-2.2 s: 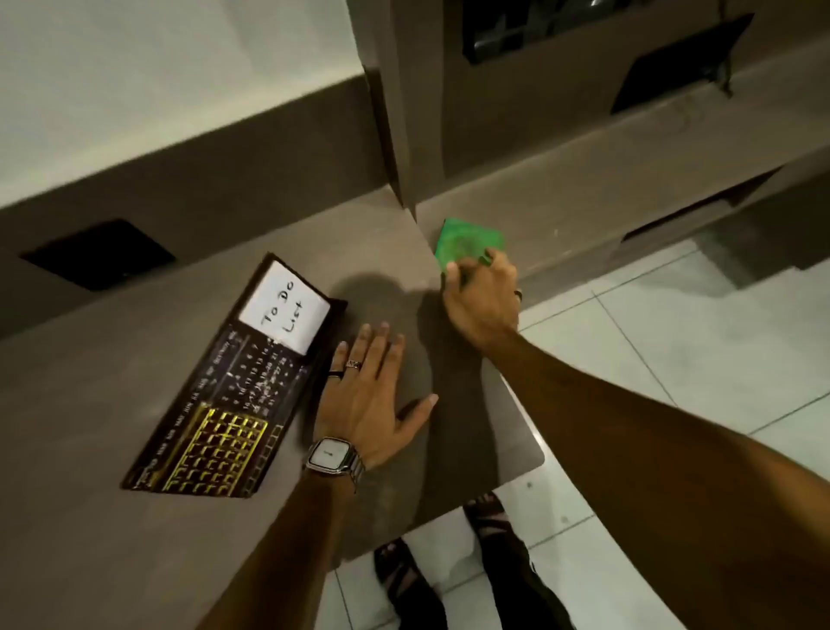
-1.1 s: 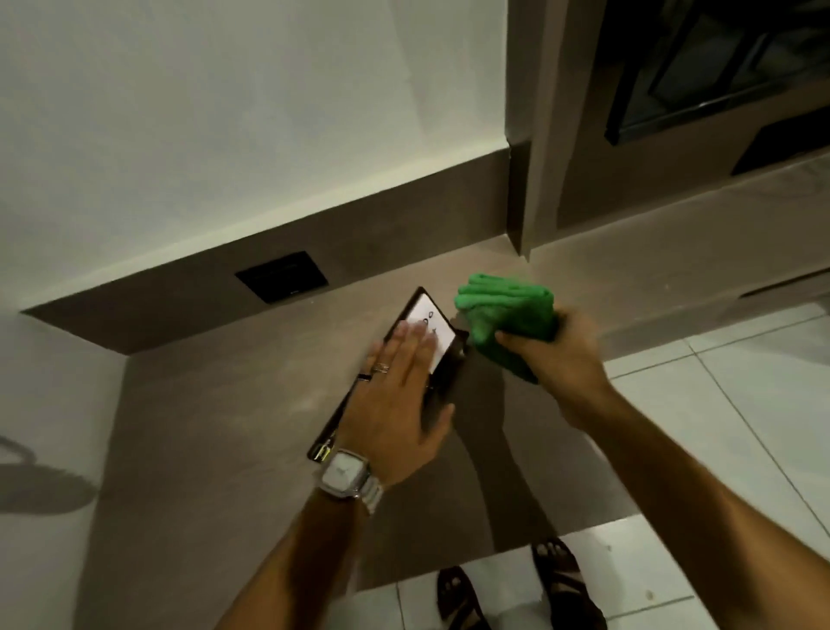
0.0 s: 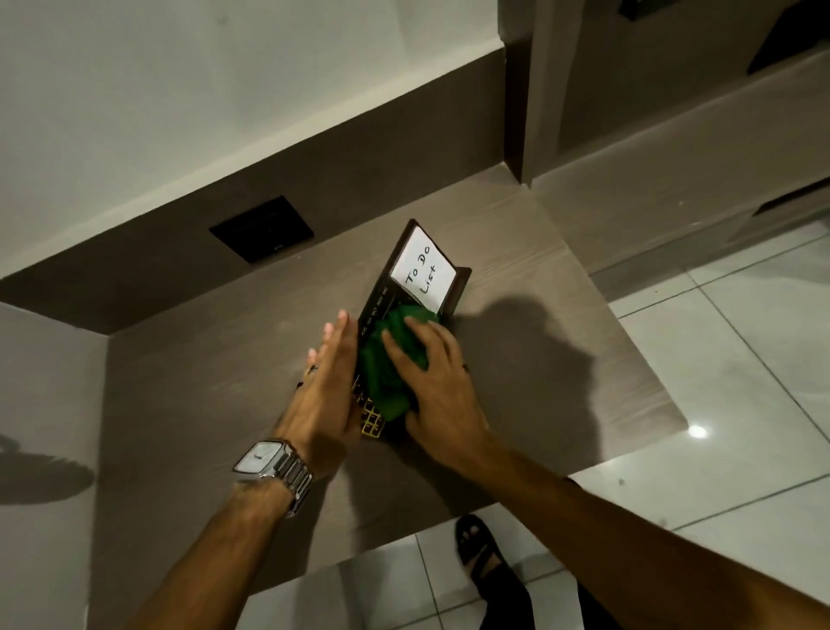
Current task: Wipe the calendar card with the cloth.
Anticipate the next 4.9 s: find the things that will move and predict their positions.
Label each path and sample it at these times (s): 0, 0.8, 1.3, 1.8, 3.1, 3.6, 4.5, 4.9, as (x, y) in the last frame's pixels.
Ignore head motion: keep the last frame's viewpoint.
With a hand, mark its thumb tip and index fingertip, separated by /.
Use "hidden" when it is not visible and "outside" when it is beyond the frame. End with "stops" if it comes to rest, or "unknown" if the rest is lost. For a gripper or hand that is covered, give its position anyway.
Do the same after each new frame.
green cloth: (396, 357) (405, 351) (470, 268) (474, 261) (385, 444) (421, 331) (405, 245) (396, 290)
right hand: (399, 401)/(385, 332) (413, 398)/(391, 342) (490, 292)/(471, 255) (497, 281)/(469, 260) (402, 475)/(379, 438) (448, 366)/(415, 318) (432, 266)/(402, 232) (424, 312)/(388, 285)

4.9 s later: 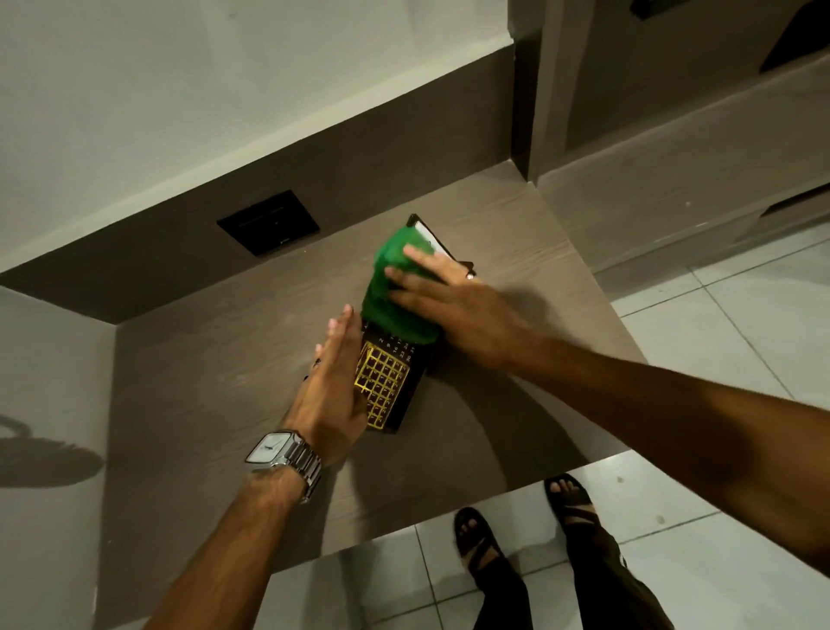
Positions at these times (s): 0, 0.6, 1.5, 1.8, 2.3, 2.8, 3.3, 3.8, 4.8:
green cloth: (401, 286) (400, 283) (399, 414) (432, 340) (405, 409) (391, 368) (433, 302) (438, 238) (454, 290)
right hand: (429, 309)/(393, 281) (444, 312)/(398, 268) (431, 456)/(384, 416) (450, 372)/(419, 329) (425, 457)/(384, 420) (414, 414)/(375, 368) (464, 330)/(433, 277) (468, 262)/(433, 223) (459, 319)/(459, 309)

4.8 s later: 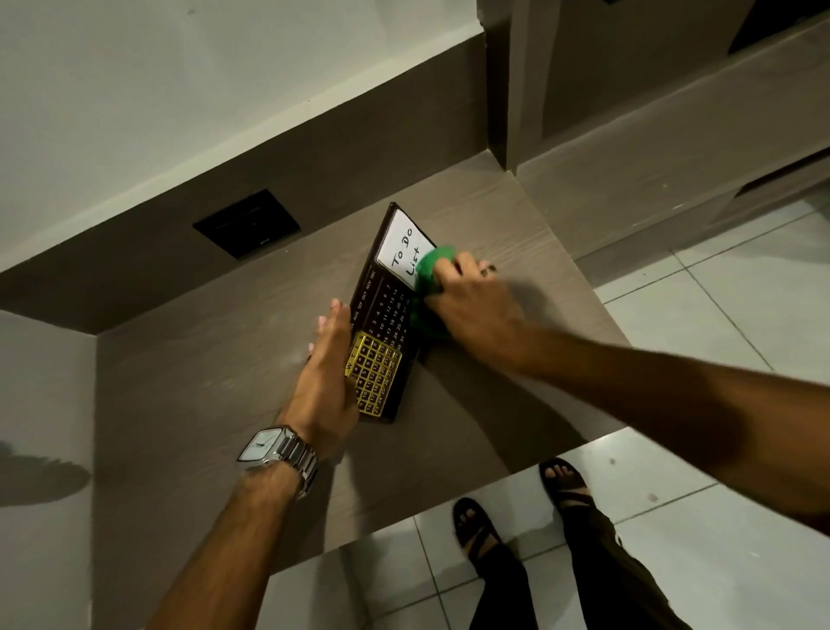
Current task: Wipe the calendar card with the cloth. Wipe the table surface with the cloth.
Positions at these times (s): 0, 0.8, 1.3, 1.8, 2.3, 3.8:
green cloth: (437, 283) (451, 248) (454, 256) (431, 305) (461, 254) (560, 200)
left hand: (348, 387)/(337, 297) (347, 380)/(339, 295) (347, 380)/(339, 292) (346, 378)/(338, 293) (347, 376)/(338, 291) (545, 339)/(513, 286)
right hand: (443, 312)/(443, 301) (458, 272)/(451, 264) (448, 287)/(437, 271) (426, 346)/(419, 326) (452, 281)/(443, 270) (562, 251)/(557, 197)

